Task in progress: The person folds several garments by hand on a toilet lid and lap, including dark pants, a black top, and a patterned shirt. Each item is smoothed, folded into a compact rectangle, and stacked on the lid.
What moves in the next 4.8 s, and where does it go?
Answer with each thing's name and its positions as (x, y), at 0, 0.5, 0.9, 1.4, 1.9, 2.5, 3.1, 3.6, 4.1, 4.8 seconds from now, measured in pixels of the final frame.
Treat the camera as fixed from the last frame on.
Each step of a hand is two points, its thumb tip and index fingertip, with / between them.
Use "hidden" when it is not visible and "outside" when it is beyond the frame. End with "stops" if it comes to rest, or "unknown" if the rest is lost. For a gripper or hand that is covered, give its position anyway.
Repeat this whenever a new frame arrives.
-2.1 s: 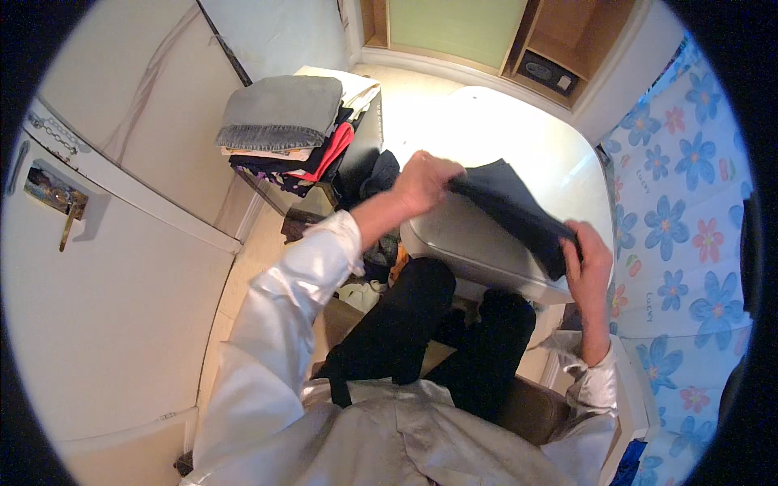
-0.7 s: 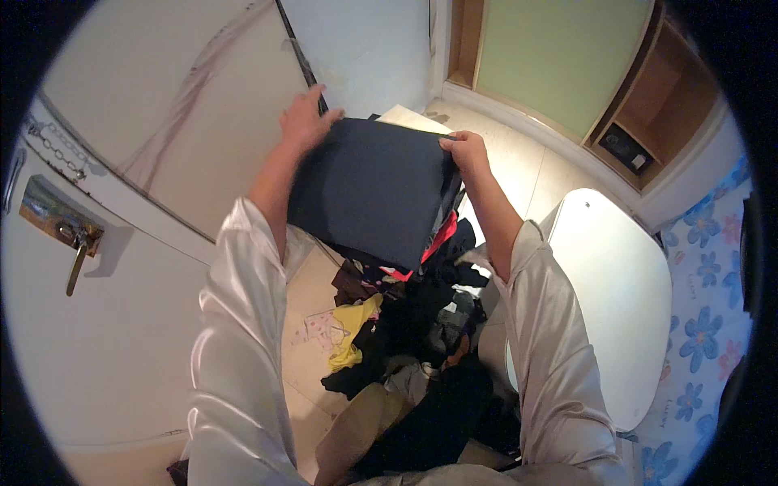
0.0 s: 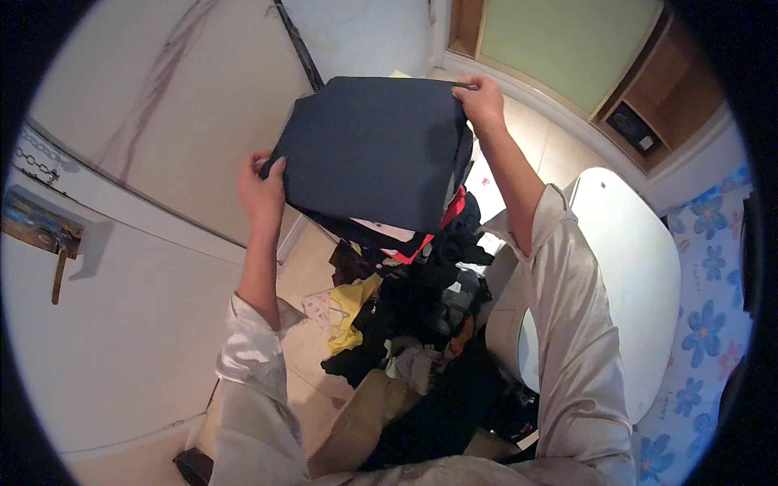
black shorts: hidden hidden hidden hidden (414, 293) (420, 296) (483, 328) (547, 422) (572, 435) (521, 437)
left hand: (282, 158)/(268, 154) (273, 157)/(261, 153) (374, 173)/(369, 138) (442, 275)/(458, 249) (445, 287)/(435, 263) (422, 283)/(419, 281) (460, 328)/(474, 304) (529, 392)/(528, 349) (564, 446)/(573, 420) (519, 364)/(531, 351)
right hand: (453, 91)/(462, 84) (453, 104)/(465, 94) (422, 169)/(416, 145) (455, 269)/(458, 266) (448, 338)/(449, 332) (452, 315)/(451, 306) (489, 346)/(494, 328) (607, 397)/(595, 391) (604, 417)/(590, 421) (532, 463)/(566, 426)

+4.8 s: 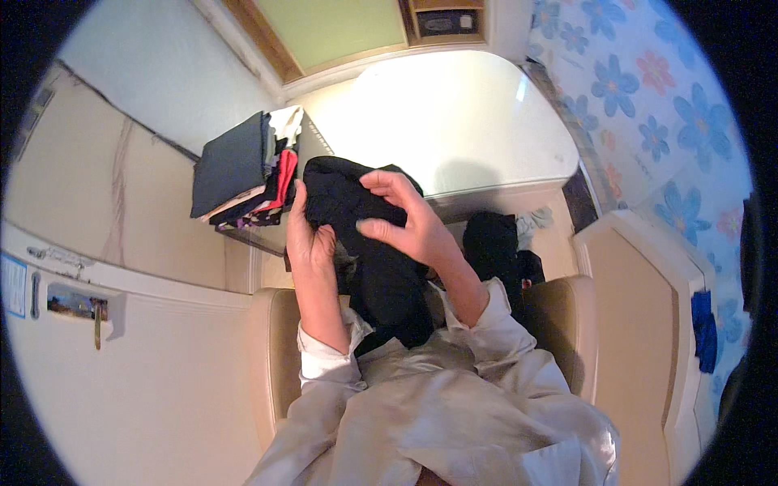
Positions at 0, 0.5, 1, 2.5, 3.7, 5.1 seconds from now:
black shorts: (367, 225) (364, 209) (359, 213) (361, 183) (373, 217) (368, 172)
left hand: (299, 179)/(318, 173) (331, 178)/(324, 153) (324, 164)/(317, 139) (269, 164)/(283, 163) (357, 180)/(356, 154) (299, 145)/(299, 130)
right hand: (363, 222)/(367, 183) (366, 192)/(363, 167) (374, 187)/(363, 148) (390, 88)/(397, 79) (372, 135)/(377, 119) (419, 96)/(412, 81)

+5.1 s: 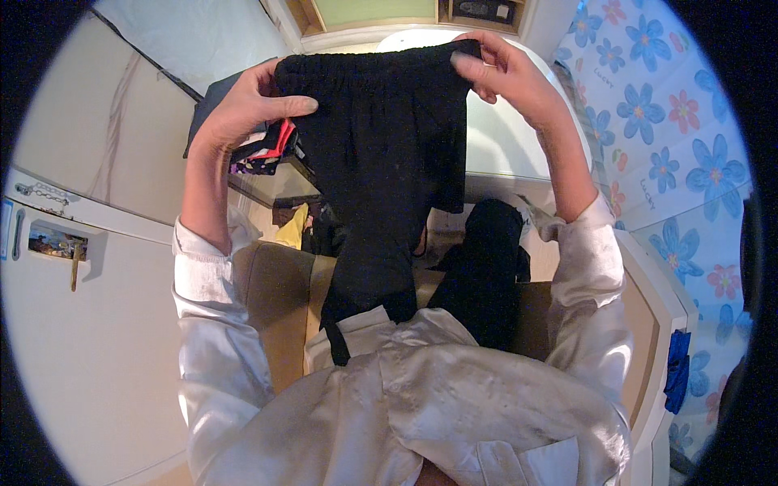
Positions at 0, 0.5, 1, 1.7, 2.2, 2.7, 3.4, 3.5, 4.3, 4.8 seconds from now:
black shorts: (383, 134) (354, 109) (422, 121) (409, 123) (420, 123) (418, 121) (421, 120) (421, 118) (436, 137) (440, 138)
left hand: (314, 91)/(316, 77) (317, 45)/(309, 29) (404, 90)/(387, 72) (349, 134)/(346, 136) (353, 151)/(354, 145) (373, 151)/(361, 128) (370, 167)/(367, 157) (372, 167)/(367, 154) (378, 113)/(373, 100) (386, 104)/(386, 102)
right hand: (455, 67)/(448, 51) (437, 76)/(433, 88) (490, 143)/(496, 143) (463, 125)/(472, 117) (487, 122)/(489, 129) (477, 151)/(468, 108) (495, 138)/(490, 132) (501, 137)/(494, 130) (491, 109)/(500, 97) (490, 110)/(492, 100)

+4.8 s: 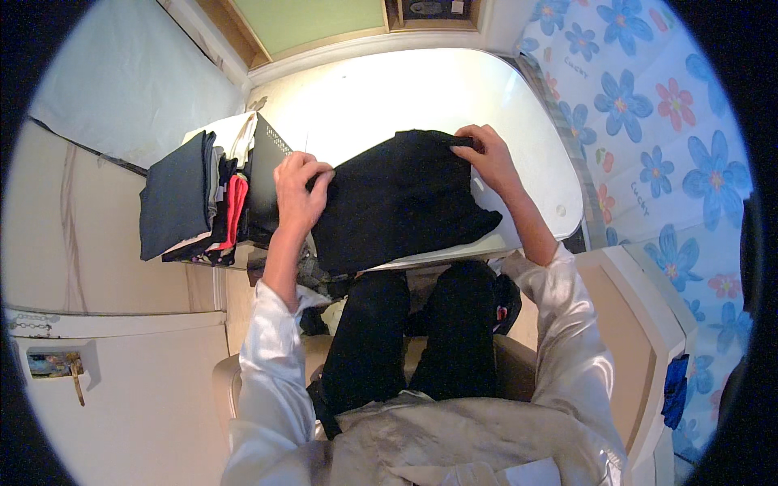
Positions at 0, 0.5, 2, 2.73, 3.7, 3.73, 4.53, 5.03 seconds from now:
black shorts: (399, 204) (404, 211) (403, 210) (396, 204) (388, 195) (387, 194) (173, 181) (174, 196)
left hand: (330, 176)/(329, 174) (342, 226)/(343, 221) (348, 173)/(328, 157) (345, 215)/(314, 215) (332, 180)/(319, 193) (329, 177)/(318, 190) (128, 185)/(136, 183) (178, 190)/(162, 174)
right hand: (454, 154)/(456, 140) (470, 186)/(464, 165) (448, 153)/(456, 134) (449, 187)/(478, 168) (436, 173)/(468, 157) (437, 171)/(468, 154) (204, 146)/(223, 100) (197, 181)/(200, 142)

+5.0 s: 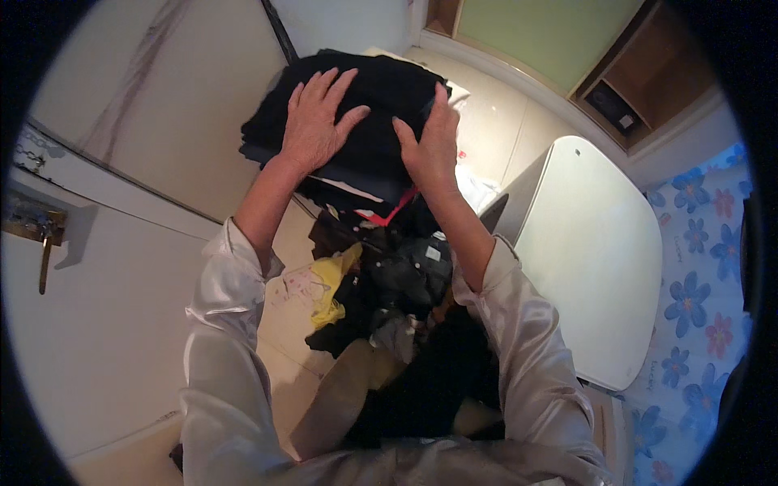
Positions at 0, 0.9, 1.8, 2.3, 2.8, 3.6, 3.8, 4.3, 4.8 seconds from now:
grey patterned shirt: (411, 270) (411, 270) (412, 258) (416, 272) (520, 321) (541, 303) (532, 307) (520, 310) (672, 304)
left hand: (359, 109)/(350, 72) (419, 162)/(406, 134) (426, 263)/(425, 258) (431, 275)/(433, 260) (547, 346)/(564, 327) (498, 248)/(460, 215) (487, 261)/(471, 234) (481, 272)/(474, 253) (670, 211)/(681, 210)
right hand: (395, 122)/(436, 86) (427, 231)/(426, 215) (443, 293)/(442, 273) (435, 255)/(459, 221) (604, 268)/(620, 234) (556, 356)/(571, 334) (558, 349)/(568, 335) (541, 269)/(550, 248) (703, 272)/(715, 268)

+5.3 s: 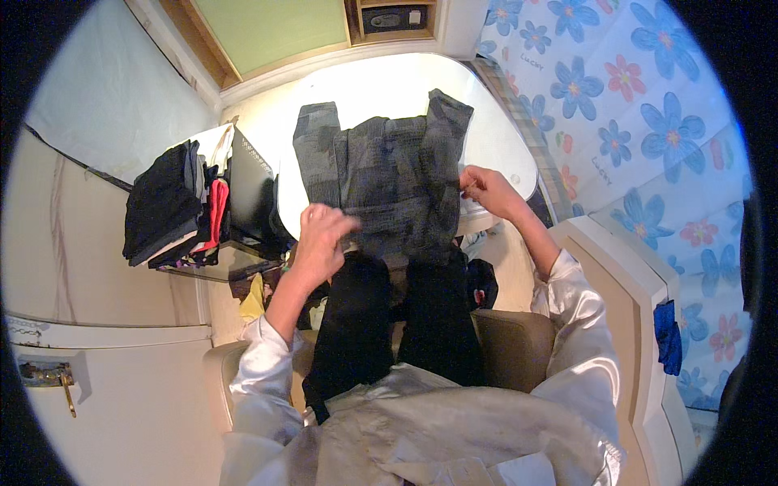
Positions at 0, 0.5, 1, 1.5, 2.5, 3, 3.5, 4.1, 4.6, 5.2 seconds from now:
grey patterned shirt: (391, 188) (385, 221) (393, 222) (384, 173) (386, 188) (388, 179) (390, 174) (388, 162) (381, 166) (374, 160)
left hand: (335, 236)/(355, 221) (341, 253)/(342, 230) (335, 192)/(335, 165) (305, 144)/(301, 119) (335, 125)/(334, 114) (318, 107)/(310, 101) (357, 144)/(345, 121) (406, 211)/(391, 174) (413, 270)/(414, 229) (428, 196)/(401, 170)
right hand: (464, 182)/(466, 182) (440, 147)/(444, 131) (441, 132)/(454, 120) (429, 109)/(434, 88) (435, 120)/(421, 106) (453, 104)/(447, 92) (449, 135)/(447, 114) (497, 153)/(509, 153) (529, 157)/(533, 164) (448, 187)/(449, 176)

